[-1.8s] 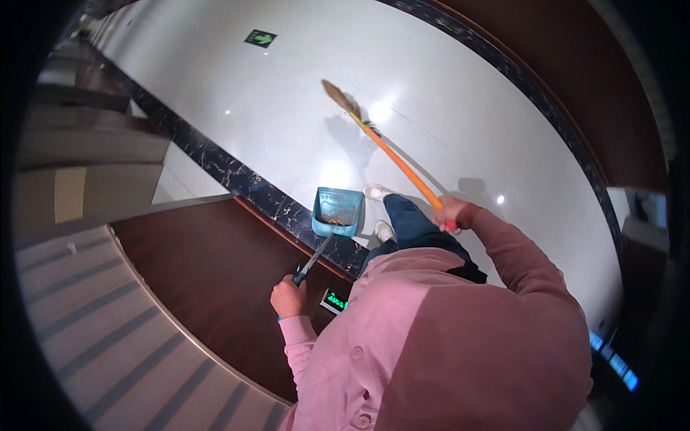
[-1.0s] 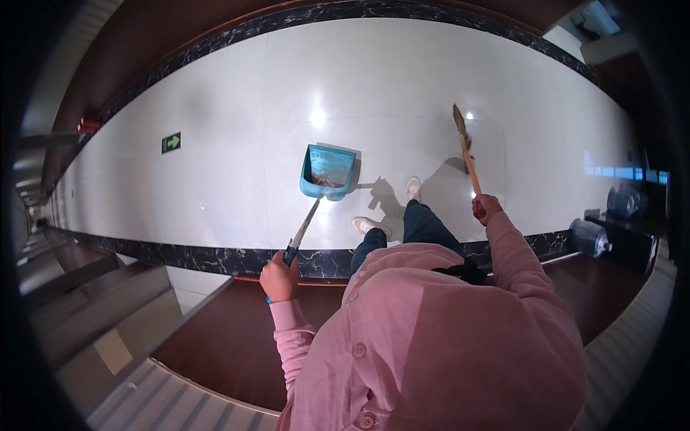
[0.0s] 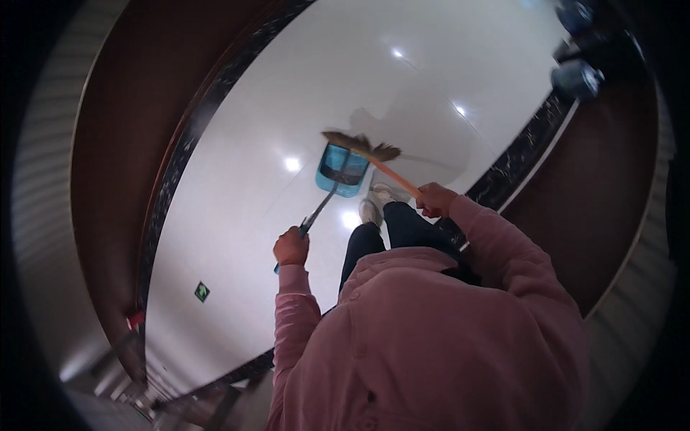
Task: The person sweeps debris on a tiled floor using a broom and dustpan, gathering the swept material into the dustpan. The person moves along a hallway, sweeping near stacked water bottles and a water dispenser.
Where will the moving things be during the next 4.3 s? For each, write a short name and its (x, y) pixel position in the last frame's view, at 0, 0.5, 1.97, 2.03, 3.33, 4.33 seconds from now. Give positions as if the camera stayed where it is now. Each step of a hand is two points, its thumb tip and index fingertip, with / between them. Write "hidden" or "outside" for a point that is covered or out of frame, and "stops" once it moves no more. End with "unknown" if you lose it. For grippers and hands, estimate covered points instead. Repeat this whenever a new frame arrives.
straw broom with orange handle: (374, 161) (440, 140) (538, 151) (539, 154) (465, 246) (526, 186)
teal long-handled dustpan: (342, 171) (359, 166) (510, 112) (511, 113) (516, 154) (516, 132)
left hand: (306, 234)/(298, 236) (304, 222)/(296, 223) (457, 100)/(453, 91) (459, 96)/(456, 87) (496, 92)/(498, 84) (479, 92)/(478, 82)
right hand: (415, 205)/(415, 204) (453, 222)/(452, 213) (516, 201)/(517, 200) (514, 200)/(516, 198) (452, 246)/(452, 249) (505, 219)/(503, 218)

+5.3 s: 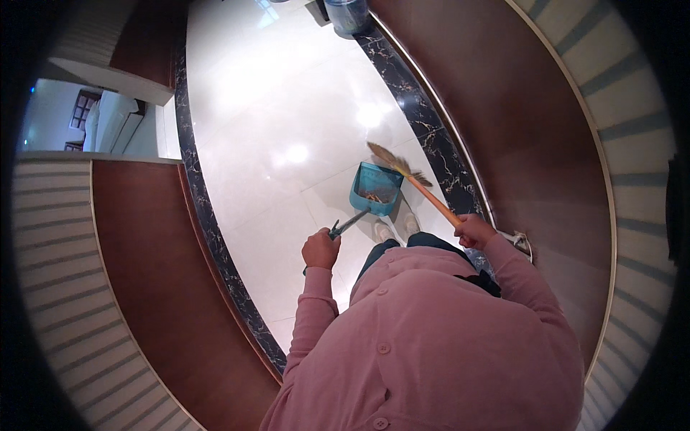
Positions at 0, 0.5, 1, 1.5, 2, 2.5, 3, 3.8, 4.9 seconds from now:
straw broom with orange handle: (410, 178) (407, 136) (405, 106) (369, 73) (377, 58) (365, 88) (355, 76) (342, 59) (275, 1)
teal long-handled dustpan: (376, 190) (344, 171) (347, 123) (345, 99) (343, 90) (342, 99) (315, 106) (270, 113) (235, 25)
left hand: (338, 237)/(330, 237) (320, 220)/(312, 223) (329, 172)/(321, 175) (323, 149)/(314, 153) (323, 142)/(316, 147) (324, 141)/(317, 146) (303, 160)/(297, 166) (262, 159)/(257, 166) (209, 54)/(205, 58)
right hand: (455, 232)/(454, 228) (445, 180)/(446, 176) (427, 141)/(428, 142) (435, 93)/(430, 93) (398, 87)/(400, 90) (430, 102)/(424, 102) (385, 101)/(385, 100) (366, 79)/(366, 79) (291, 10)/(292, 10)

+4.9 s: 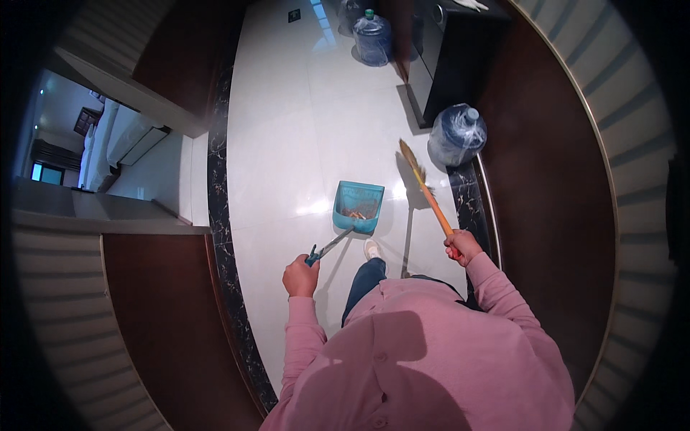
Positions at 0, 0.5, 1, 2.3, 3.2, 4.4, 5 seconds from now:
straw broom with orange handle: (424, 189) (400, 157) (373, 100) (352, 28) (328, 3) outside outside
teal long-handled dustpan: (358, 208) (324, 171) (322, 103) (293, 31) (304, 11) (265, 3) outside
left hand: (317, 261)/(308, 258) (286, 218)/(278, 217) (283, 144)/(276, 146) (262, 52)/(258, 55) (281, 25)/(277, 27) (249, 16)/(245, 18) outside
right hand: (447, 241)/(447, 238) (420, 198)/(421, 196) (392, 118)/(393, 119) (364, 34)/(364, 33) (343, 9)/(345, 11) outside outside

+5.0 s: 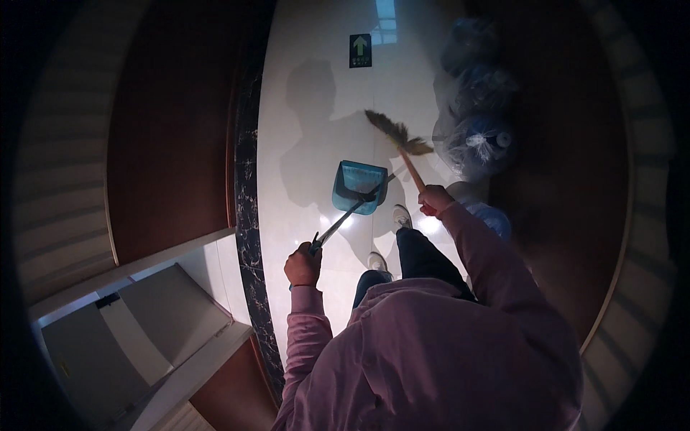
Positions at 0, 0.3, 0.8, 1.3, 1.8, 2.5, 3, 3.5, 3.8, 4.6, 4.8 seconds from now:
straw broom with orange handle: (403, 153) (382, 122) (389, 61) (399, 6) outside outside outside outside outside outside outside
teal long-handled dustpan: (359, 189) (365, 154) (357, 85) (368, 28) outside outside outside outside outside outside outside
left hand: (319, 249)/(310, 247) (312, 215)/(302, 213) (308, 137)/(298, 136) (330, 62)/(321, 64) (365, 12)/(354, 15) outside outside outside outside outside outside
right hand: (418, 197)/(419, 195) (431, 188)/(431, 182) (439, 122)/(435, 118) (442, 43)/(441, 44) (433, 4)/(436, 7) outside outside outside outside outside outside

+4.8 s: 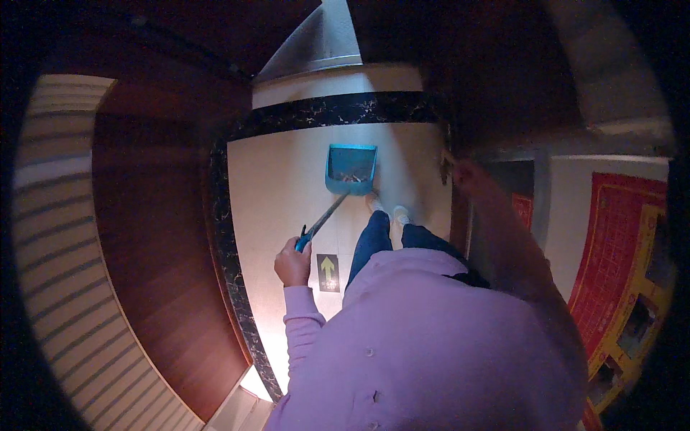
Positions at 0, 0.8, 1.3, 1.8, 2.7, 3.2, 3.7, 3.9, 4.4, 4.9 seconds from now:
straw broom with orange handle: (448, 158) (396, 98) (387, 63) (328, 75) (299, 144) (293, 84) (254, 98) (241, 82) (243, 96) (224, 134)
teal long-handled dustpan: (350, 170) (315, 140) (313, 124) (311, 134) (282, 179) (262, 185) (237, 156) (229, 150) (224, 157) (226, 190)
left hand: (309, 242)/(300, 240) (291, 216)/(283, 216) (314, 209)/(304, 212) (326, 217)/(317, 221) (303, 246)/(297, 251) (292, 245)/(285, 250) (259, 209)/(259, 218) (253, 203)/(253, 212) (255, 204)/(253, 213) (258, 234)/(259, 241)
right hand: (458, 161)/(459, 164) (443, 117)/(437, 119) (390, 69)/(392, 73) (378, 62)/(379, 64) (346, 130)/(347, 131) (320, 79)/(322, 80) (277, 72)/(282, 74) (264, 58)/(266, 60) (257, 98)/(256, 96) (247, 100)/(250, 99)

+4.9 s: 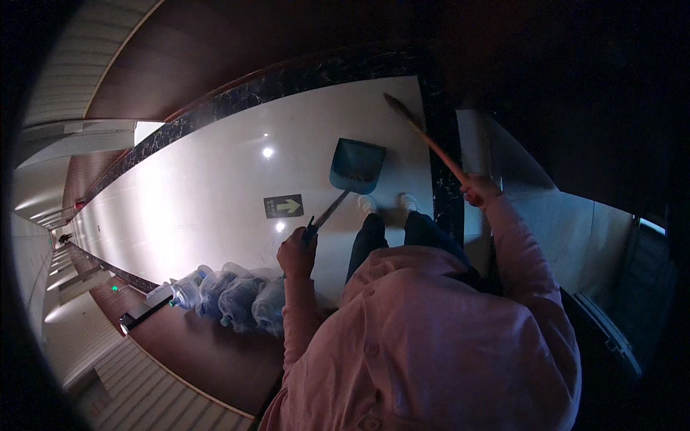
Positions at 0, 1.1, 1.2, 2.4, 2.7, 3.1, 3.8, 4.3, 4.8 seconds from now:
straw broom with orange handle: (424, 136) (341, 138) (346, 128) (391, 43) (423, 39) (399, 43) (301, 60) (276, 115) (236, 134)
teal long-handled dustpan: (357, 167) (298, 172) (299, 166) (313, 64) (313, 59) (305, 69) (266, 118) (251, 163) (239, 186)
left hand: (315, 235)/(306, 232) (271, 228)/(265, 230) (270, 225)/(265, 227) (267, 133)/(260, 137) (271, 129)/(263, 133) (268, 144)/(259, 145) (262, 190)/(254, 193) (263, 227)/(257, 230) (259, 242)/(255, 247)
right hand: (462, 182)/(462, 182) (385, 175)/(387, 175) (392, 165)/(393, 166) (423, 52)/(422, 54) (430, 34)/(431, 35) (393, 55)/(395, 58) (356, 66)/(357, 65) (298, 124)/(300, 121) (272, 111)/(274, 110)

